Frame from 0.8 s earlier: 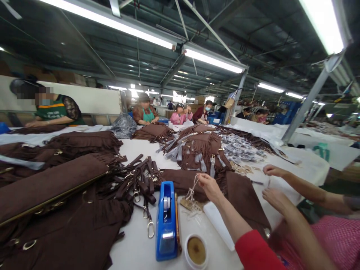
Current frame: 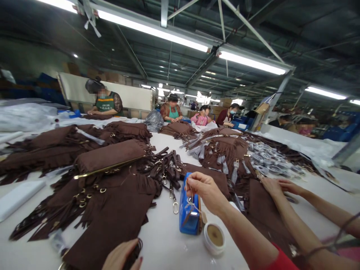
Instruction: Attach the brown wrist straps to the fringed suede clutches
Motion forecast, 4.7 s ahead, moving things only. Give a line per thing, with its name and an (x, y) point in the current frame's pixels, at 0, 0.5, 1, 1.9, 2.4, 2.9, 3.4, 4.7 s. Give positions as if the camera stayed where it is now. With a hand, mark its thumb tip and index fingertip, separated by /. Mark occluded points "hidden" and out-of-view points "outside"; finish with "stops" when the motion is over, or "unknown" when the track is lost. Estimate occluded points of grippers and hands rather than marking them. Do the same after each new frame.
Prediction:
brown paper hang tag with white string: (195, 214) (176, 229) outside outside outside outside outside outside
right hand: (188, 180)/(189, 184) (168, 197)/(170, 202) (140, 269)/(144, 248) outside outside outside outside (74, 257)/(73, 263)

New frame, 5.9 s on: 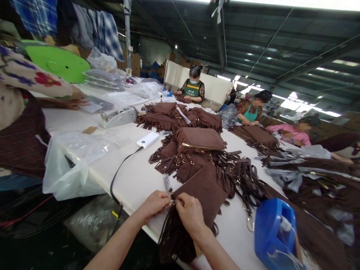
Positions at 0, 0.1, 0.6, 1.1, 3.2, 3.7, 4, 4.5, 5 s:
brown paper hang tag with white string: (197, 249) (198, 249) (199, 254) hidden (187, 222) stops
plastic-wrapped wrist strap: (171, 202) (170, 202) (167, 205) (140, 226) (150, 185) stops
right hand: (179, 202)/(175, 204) (178, 202)/(173, 204) (179, 205)/(171, 206) (177, 209)/(173, 209) (169, 226)/(169, 235) (171, 230)/(170, 236) (169, 229)/(169, 237) (173, 232)/(170, 238) (172, 234)/(172, 240)

